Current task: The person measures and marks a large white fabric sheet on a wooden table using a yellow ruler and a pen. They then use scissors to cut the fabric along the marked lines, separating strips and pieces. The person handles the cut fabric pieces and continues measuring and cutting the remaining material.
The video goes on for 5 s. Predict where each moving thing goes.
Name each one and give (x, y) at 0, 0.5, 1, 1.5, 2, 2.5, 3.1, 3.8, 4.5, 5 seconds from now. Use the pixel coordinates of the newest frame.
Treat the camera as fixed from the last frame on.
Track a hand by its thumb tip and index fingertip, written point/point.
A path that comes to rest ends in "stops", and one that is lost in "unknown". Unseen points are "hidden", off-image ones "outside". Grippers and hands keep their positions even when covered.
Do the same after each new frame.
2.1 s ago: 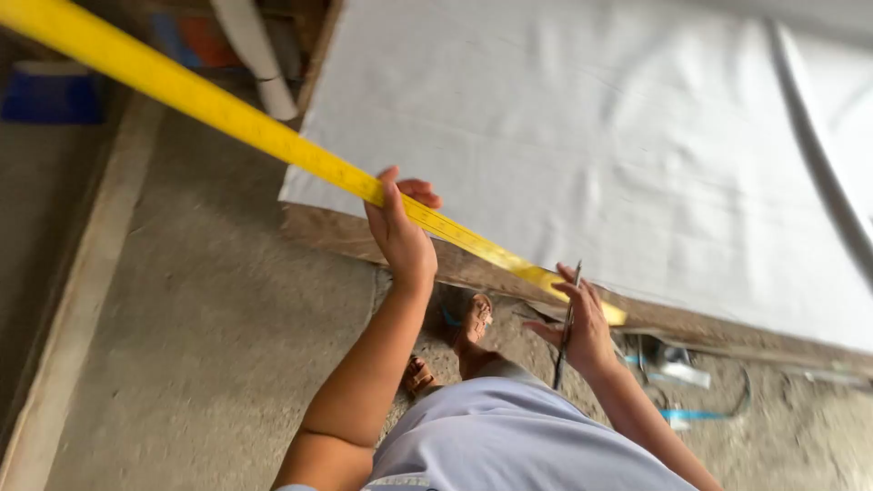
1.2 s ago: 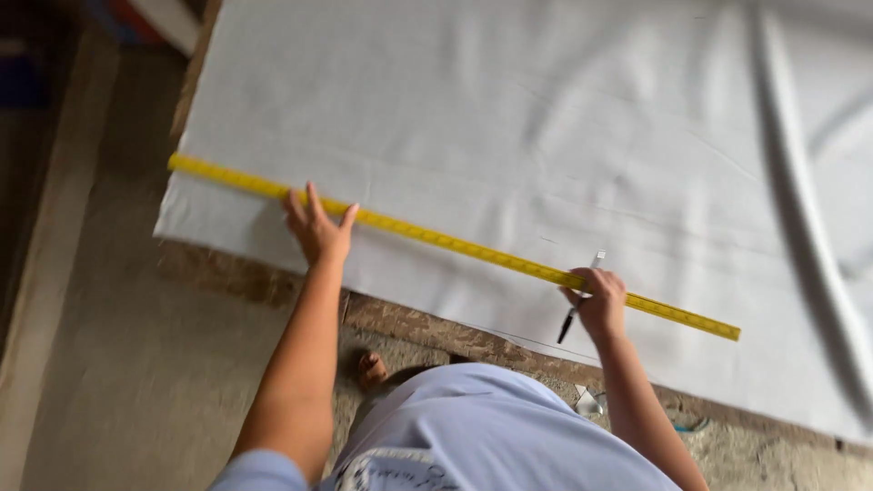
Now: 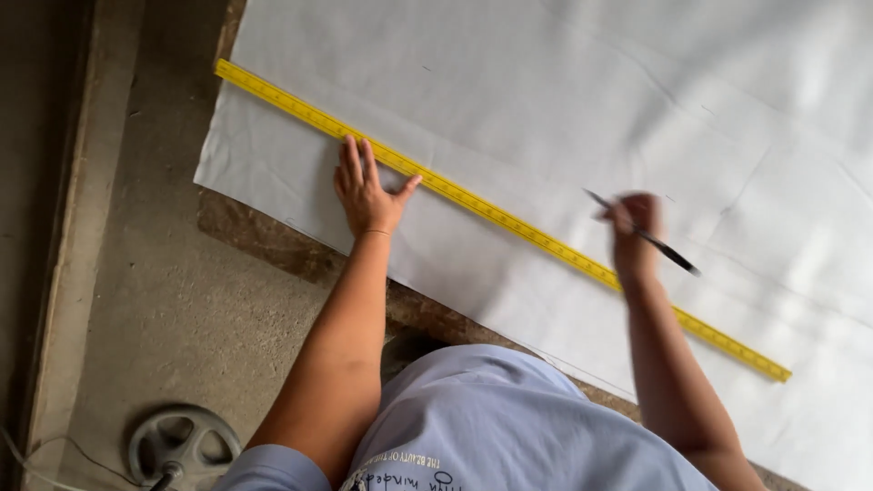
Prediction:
long yellow ruler: (502, 218) (541, 235) (496, 213) (541, 187) (535, 148) (545, 142) (544, 140) (587, 90) (563, 44) (580, 57)
black-capped pen: (644, 235) (375, 130) (689, 336) (717, 307) (727, 278) (655, 136) (601, 153) (769, 213) (745, 118) outside
left hand: (421, 178)/(364, 139) (405, 184)/(371, 144) (420, 175)/(369, 136) (432, 134)/(379, 93) (444, 104)/(390, 63) (449, 102)/(395, 55) (449, 99)/(400, 52) (472, 23)/outside (481, 7)/outside (466, 19)/outside
right hand: (617, 204)/(622, 197) (357, 131)/(366, 134) (676, 322)/(675, 307) (700, 291)/(722, 285) (705, 267)/(729, 257) (641, 114)/(646, 101) (583, 141)/(577, 143) (754, 197)/(770, 190) (763, 76)/(766, 61) outside

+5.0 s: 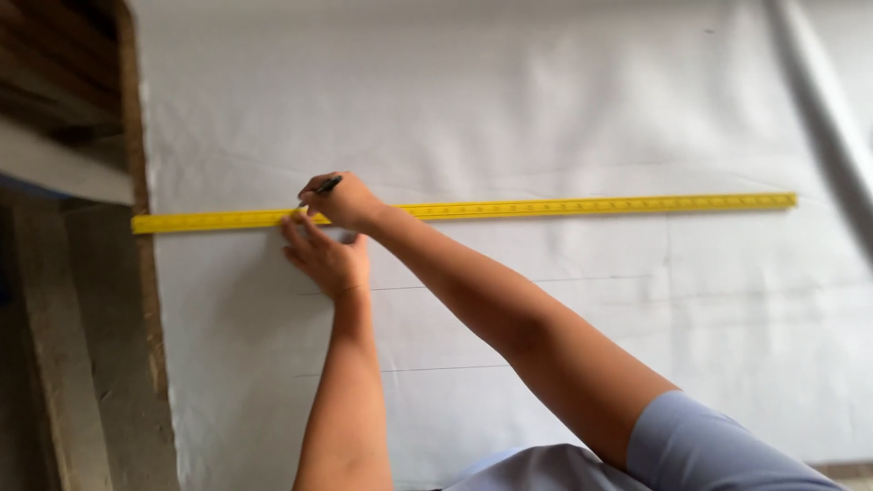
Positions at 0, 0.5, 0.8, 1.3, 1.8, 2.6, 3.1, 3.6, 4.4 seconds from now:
long yellow ruler: (467, 210) (456, 209) (469, 255) (509, 347) (467, 246) (453, 197) (458, 196) (445, 198) (552, 316)
black-capped pen: (322, 188) (670, 200) (607, 265) (637, 393) (636, 264) (641, 203) (394, 168) (657, 181) (668, 387)
left hand: (356, 230)/(299, 214) (361, 216)/(296, 213) (370, 244)/(315, 239) (410, 314)/(375, 294) (366, 249)/(309, 234) (372, 209)/(301, 200) (376, 207)/(306, 198) (375, 207)/(307, 202) (531, 391)/(511, 353)
right hand: (302, 199)/(300, 201) (662, 195)/(658, 187) (606, 287)/(612, 271) (630, 418)/(632, 410) (627, 284)/(641, 270) (622, 200)/(627, 193) (363, 173)/(364, 173) (633, 183)/(629, 183) (650, 418)/(681, 404)

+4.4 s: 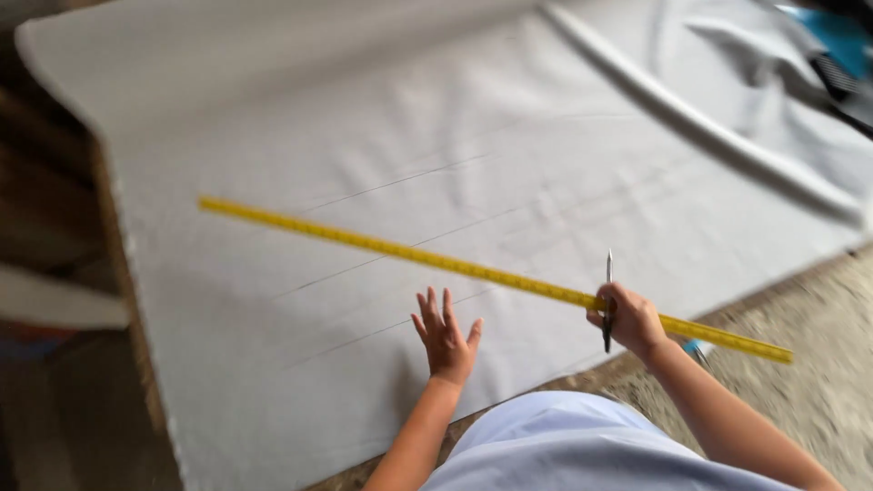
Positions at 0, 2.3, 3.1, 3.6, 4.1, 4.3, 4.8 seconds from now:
long yellow ruler: (491, 276) (807, 189) stops
black-capped pen: (608, 303) (678, 164) stops
large dark-handled scissors: hidden hidden (668, 398) (656, 384) (642, 362) (634, 351) (604, 299)
large white fabric sheet: (457, 184) (457, 184) (457, 184) (457, 184) (457, 184) (457, 184) (515, 231)
left hand: (480, 323)/(447, 291) (621, 343)/(605, 311) (610, 356)/(596, 321) (599, 343)/(596, 344) (606, 346)/(607, 356) (607, 345)/(610, 356) (616, 347)/(615, 362)
right hand: (586, 316)/(601, 293) outside (663, 395)/(652, 409) (646, 381)/(644, 397) (630, 359)/(627, 373) (625, 349)/(625, 363) (592, 291)/(598, 307)

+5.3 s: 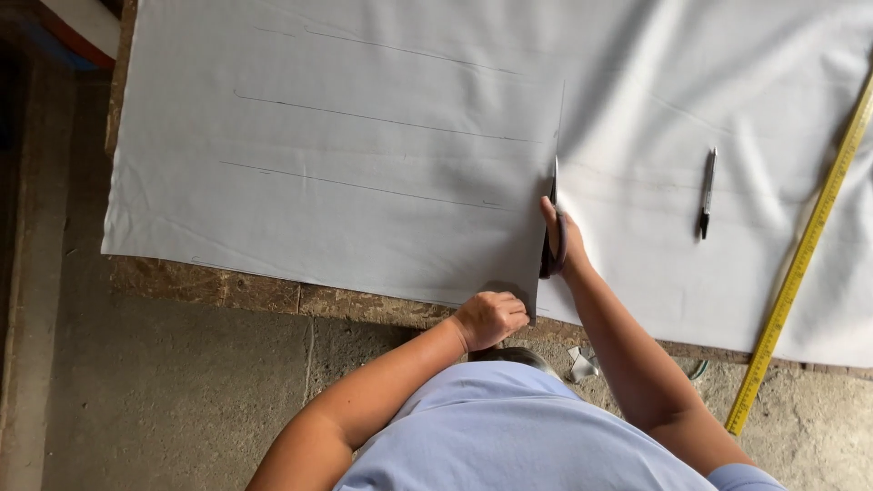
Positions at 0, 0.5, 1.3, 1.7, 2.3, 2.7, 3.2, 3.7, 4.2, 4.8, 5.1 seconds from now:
large dark-handled scissors: (554, 215) (558, 130) (579, 318) (573, 319) (548, 319) (516, 314) (469, 311) (551, 284) (587, 237) (589, 230) (560, 230)
large white fabric sheet: (511, 157) (508, 147) (480, 213) (484, 216) (471, 210) (475, 207) (475, 207) (475, 207) (546, 170) (562, 161) (563, 158)
thin fabric trimming: hidden hidden hidden hidden hidden (520, 331) (530, 357) (529, 350) hidden hidden hidden
left hand: (527, 317)/(514, 325) (521, 325)/(513, 329) (517, 312)/(525, 323) (527, 322)/(524, 326) (532, 328)/(529, 332) (540, 340)/(538, 336) (537, 358)/(532, 358) (535, 365)/(513, 377) (547, 253)/(526, 240) (537, 256)/(539, 260) (534, 262)/(537, 263)
right hand: (536, 190)/(541, 210) (535, 98)/(547, 126) (574, 333)/(579, 337) (566, 333)/(561, 318) (547, 334)/(547, 330) (508, 331)/(511, 322) (459, 326)/(466, 320) (536, 296)/(541, 292) (577, 249)/(593, 259) (581, 242)/(596, 248) (550, 244)/(568, 246)

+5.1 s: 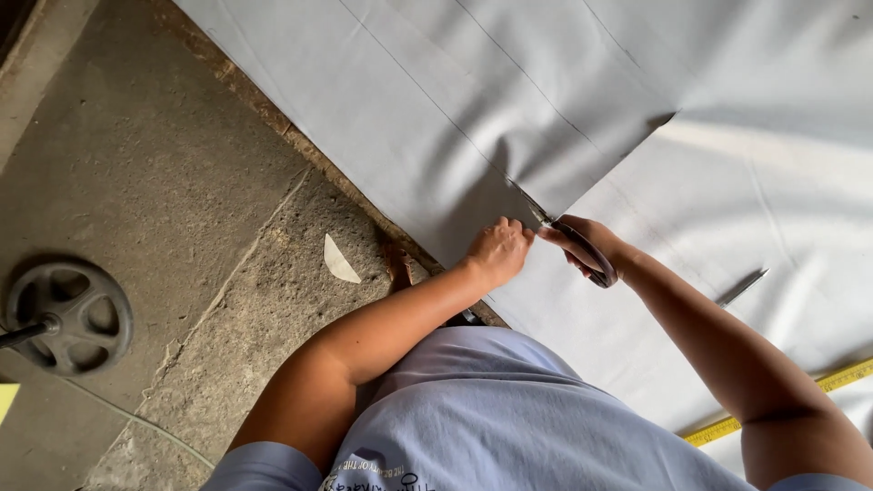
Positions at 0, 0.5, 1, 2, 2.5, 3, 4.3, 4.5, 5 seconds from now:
large dark-handled scissors: (557, 226) (512, 187) (458, 134) outside outside outside (404, 349) (428, 369) (445, 408)
large white fabric sheet: (614, 164) (593, 153) (596, 135) stops
white fabric strip with black backing: hidden (356, 121) (307, 128) (151, 142) hidden hidden (339, 307) (367, 377) (401, 408)
left hand: (516, 242)/(518, 244) (477, 247)/(478, 258) (385, 270)/(383, 274) (29, 328)/(53, 324) unknown
right hand: (538, 231)/(553, 246) (498, 198)/(511, 205) (439, 143)/(455, 150) outside/(321, 8) outside outside (390, 366)/(393, 332) (412, 384)/(421, 355) (426, 408)/(449, 387)

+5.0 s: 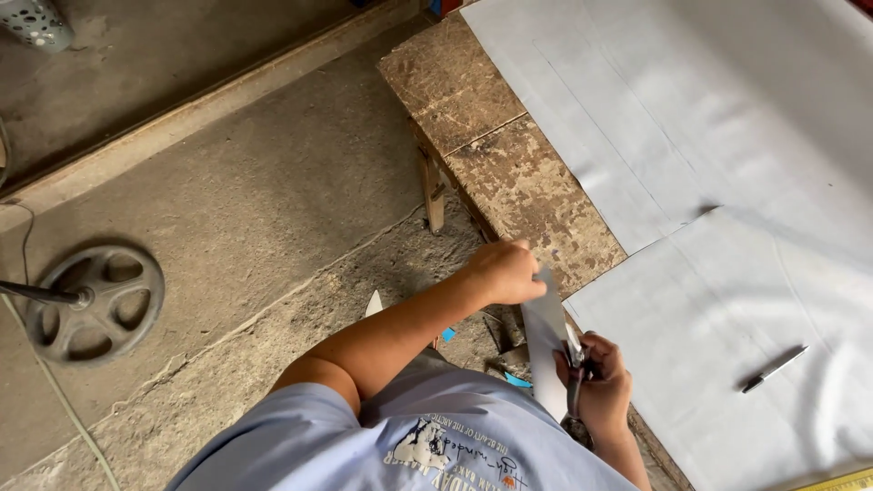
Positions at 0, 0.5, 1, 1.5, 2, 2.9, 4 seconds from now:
large dark-handled scissors: (576, 360) (647, 356) (677, 354) (701, 368) (654, 352) (328, 248) (419, 224)
white fabric strip with black backing: (546, 341) (553, 362) (573, 348) (582, 356) (539, 343) (240, 238) (352, 235)
left hand: (541, 290)/(519, 295) (571, 327)/(554, 331) (590, 314)/(593, 300) (580, 311)/(594, 306) (551, 302)/(559, 287) (254, 203)/(269, 197) (345, 249)/(356, 232)
right hand: (556, 360)/(584, 339) (590, 346)/(651, 331) (604, 342)/(655, 330) (626, 345)/(679, 336) (602, 329)/(639, 328) (310, 273)/(331, 234) (361, 236)/(391, 212)

